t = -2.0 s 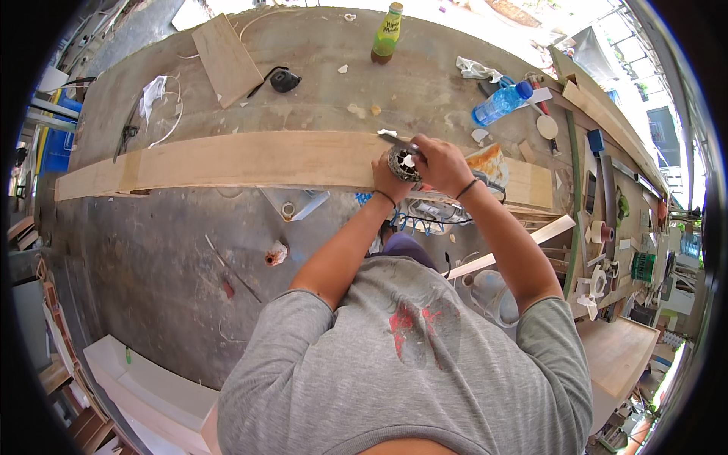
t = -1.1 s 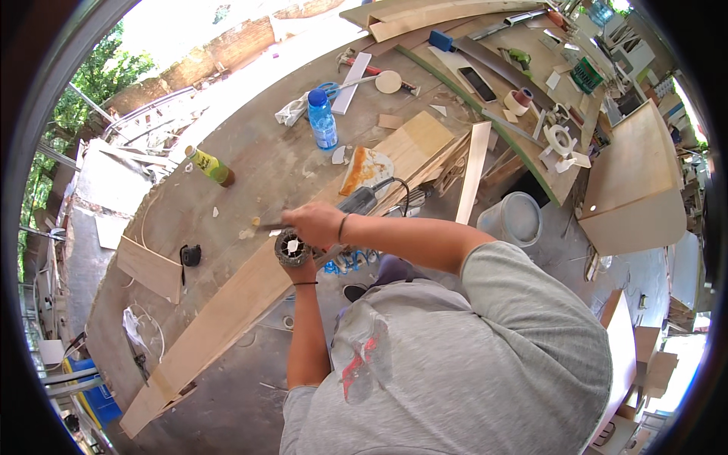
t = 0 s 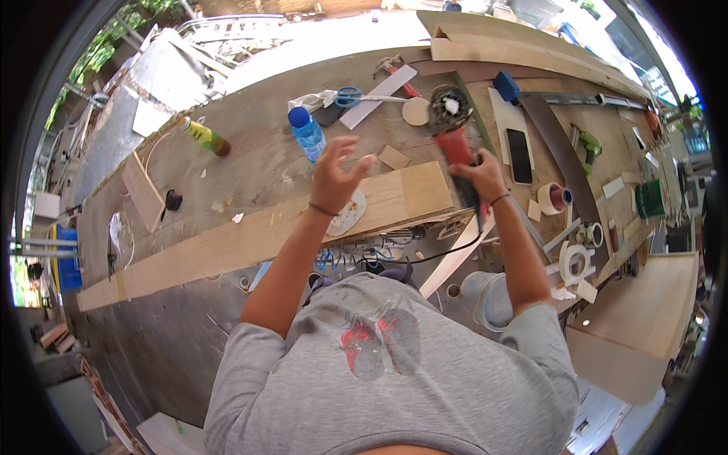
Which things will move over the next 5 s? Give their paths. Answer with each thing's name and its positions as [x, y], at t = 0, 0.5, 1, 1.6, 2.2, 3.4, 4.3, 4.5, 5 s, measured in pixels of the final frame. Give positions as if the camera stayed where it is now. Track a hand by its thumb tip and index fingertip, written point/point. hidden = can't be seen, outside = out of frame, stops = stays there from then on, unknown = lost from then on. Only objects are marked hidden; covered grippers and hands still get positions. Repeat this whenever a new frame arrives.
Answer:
red and black angle grinder: [454, 143] [465, 124] stops
white glue-stained plastic scraper: [348, 210] [348, 210] [337, 207] [334, 208] [295, 252] [262, 352] [249, 392] [268, 393] [243, 399]
red utility knife: hidden hidden [428, 123] [425, 146] [425, 146] [425, 146] [425, 146] [425, 146] hidden
left hand: [371, 160]/[356, 142] [329, 238]/[307, 232] [332, 225]/[308, 210] [332, 228]/[304, 209] [288, 261]/[290, 250] [255, 358]/[253, 348] [234, 388]/[241, 377] [250, 382]/[264, 374] [227, 393]/[232, 381]
right hand: [453, 170]/[470, 165] [461, 140]/[478, 135] [427, 133]/[438, 117] [344, 197]/[347, 176] [308, 232]/[304, 220] [274, 336]/[269, 332] [256, 381]/[251, 374] [272, 395]/[268, 387] [250, 391]/[244, 385]

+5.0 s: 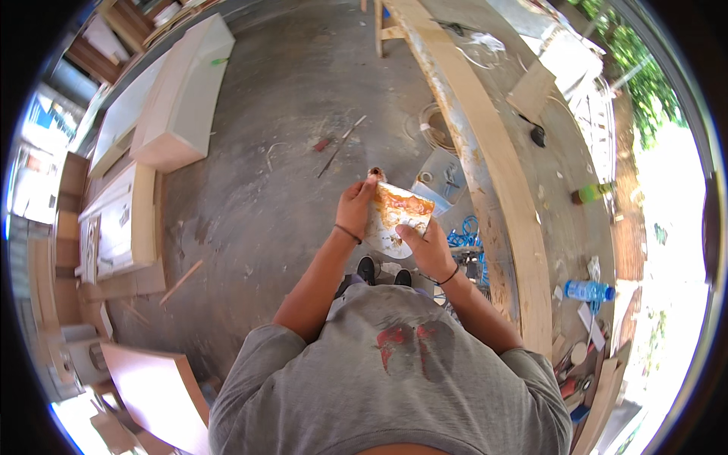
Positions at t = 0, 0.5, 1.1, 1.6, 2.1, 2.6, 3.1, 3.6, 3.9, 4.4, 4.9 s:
white glue-stained plastic scraper: [397, 218] [416, 206] [393, 208] [401, 214] [415, 204] [428, 193] [428, 198] [417, 207] [427, 190] [370, 142] [348, 121]
left hand: [371, 177]/[381, 184] [359, 178]/[387, 176] [322, 190]/[356, 183] [354, 191]/[363, 194] [384, 206]/[375, 203] [376, 185]/[390, 183] [376, 177]/[397, 180] [385, 179]/[399, 181] [381, 164]/[404, 166] [333, 141]/[349, 132] [325, 112]/[334, 121]
right hand: [402, 226]/[400, 214] [433, 211]/[426, 195] [412, 212]/[405, 196] [401, 246]/[396, 222] [429, 213]/[420, 192] [438, 207]/[430, 186] [437, 211]/[429, 195] [424, 231]/[429, 201] [431, 211]/[437, 188] [371, 155]/[373, 143] [339, 136]/[343, 124]

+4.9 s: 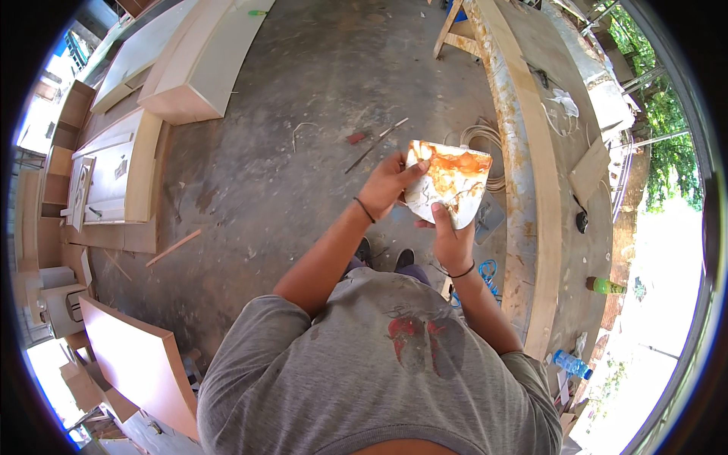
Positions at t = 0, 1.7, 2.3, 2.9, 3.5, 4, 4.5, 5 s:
white glue-stained plastic scraper: [447, 183] [419, 191] [433, 193] [442, 190] [446, 184] [430, 179] [426, 181] [422, 186]
left hand: [424, 162]/[422, 166] [406, 176]/[410, 169] [422, 181]/[417, 180] [424, 184]/[432, 176] [408, 141]/[432, 166] [399, 134]/[417, 159] [422, 147]/[421, 157] [416, 169]/[415, 157]
right hand: [438, 204]/[441, 184] [434, 203]/[426, 184] [451, 209]/[459, 159] [462, 200]/[461, 166] [463, 194]/[464, 163] [444, 196]/[446, 160] [434, 196]/[432, 174] [439, 195]/[432, 175]

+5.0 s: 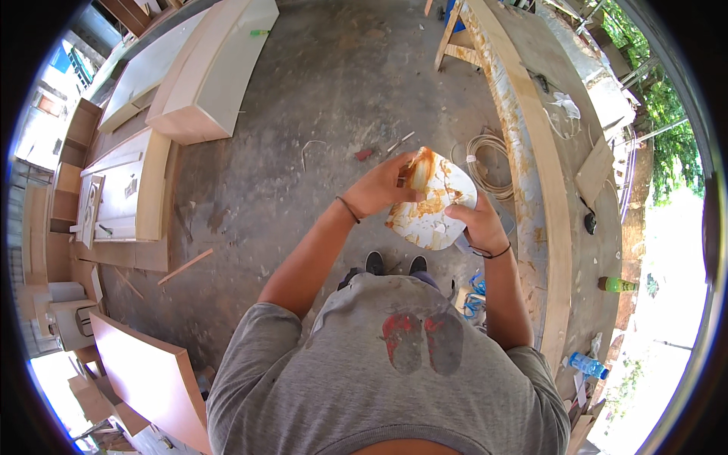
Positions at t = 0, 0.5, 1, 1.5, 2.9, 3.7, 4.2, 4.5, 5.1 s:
white glue-stained plastic scraper: [433, 199] [417, 199] [452, 173] [436, 181] [489, 174] [515, 182] [522, 189] [535, 184] [540, 180]
left hand: [427, 183]/[425, 171] [413, 152]/[416, 177] [410, 167]/[419, 167] [372, 146]/[408, 158] [445, 146]/[456, 157] [492, 163]/[501, 178] [499, 167]/[503, 177] [499, 164]/[512, 180] [499, 164]/[508, 169]
right hand: [450, 207]/[442, 188] [428, 214]/[428, 190] [458, 196]/[459, 170] [437, 208]/[438, 184] [499, 199]/[494, 172] [524, 202]/[518, 189] [528, 208]/[521, 198] [542, 199]/[538, 182] [544, 195]/[543, 180]

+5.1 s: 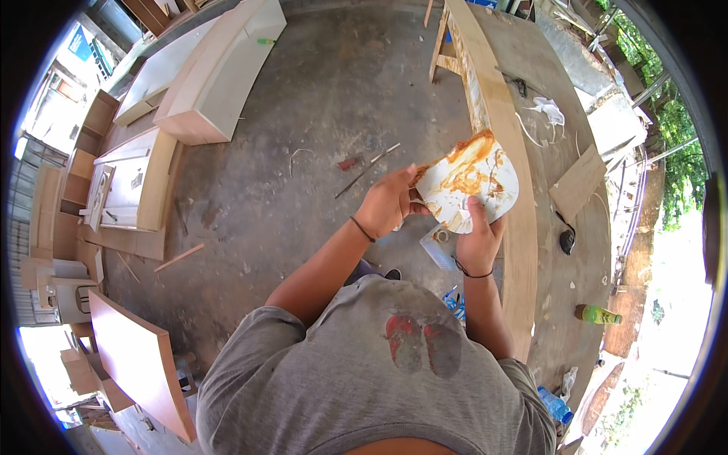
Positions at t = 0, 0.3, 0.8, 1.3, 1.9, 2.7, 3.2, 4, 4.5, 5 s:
white glue-stained plastic scraper: [469, 182] [456, 185] [457, 183] [458, 191] [441, 191] [441, 188] [426, 196] [424, 203] [437, 202] [439, 199]
left hand: [414, 166]/[431, 171] [414, 160]/[427, 166] [413, 166]/[421, 174] [399, 150]/[411, 150] [417, 157]/[432, 170] [406, 152]/[426, 169] [410, 155]/[426, 169] [419, 148]/[429, 160] [433, 169]/[435, 164] [422, 147]/[438, 165]
right hand: [469, 200]/[475, 183] [448, 208]/[451, 190] [454, 203]/[455, 187] [464, 212]/[465, 192] [448, 206]/[446, 190] [445, 210]/[450, 185] [422, 223]/[428, 195] [428, 231]/[432, 201] [447, 221]/[450, 191] [445, 221]/[451, 189]

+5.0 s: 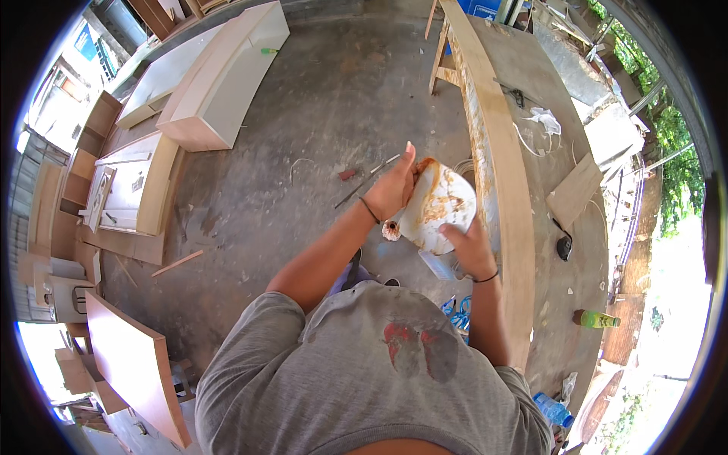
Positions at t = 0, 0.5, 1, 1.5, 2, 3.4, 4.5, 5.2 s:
white glue-stained plastic scraper: [438, 206] [423, 209] [433, 211] [452, 212] [442, 229] [409, 200] [393, 208] [412, 203]
left hand: [421, 156]/[437, 173] [426, 156]/[430, 175] [438, 163]/[442, 172] [439, 176]/[447, 171] [434, 189]/[436, 191] [379, 176]/[391, 183] [376, 162]/[383, 173] [380, 197]/[382, 195]
right hand: [444, 228]/[450, 197] [425, 230]/[434, 193] [433, 235]/[439, 203] [459, 234]/[463, 203] [452, 251]/[452, 214] [415, 221]/[419, 195] [393, 236]/[393, 213] [429, 232]/[429, 197]

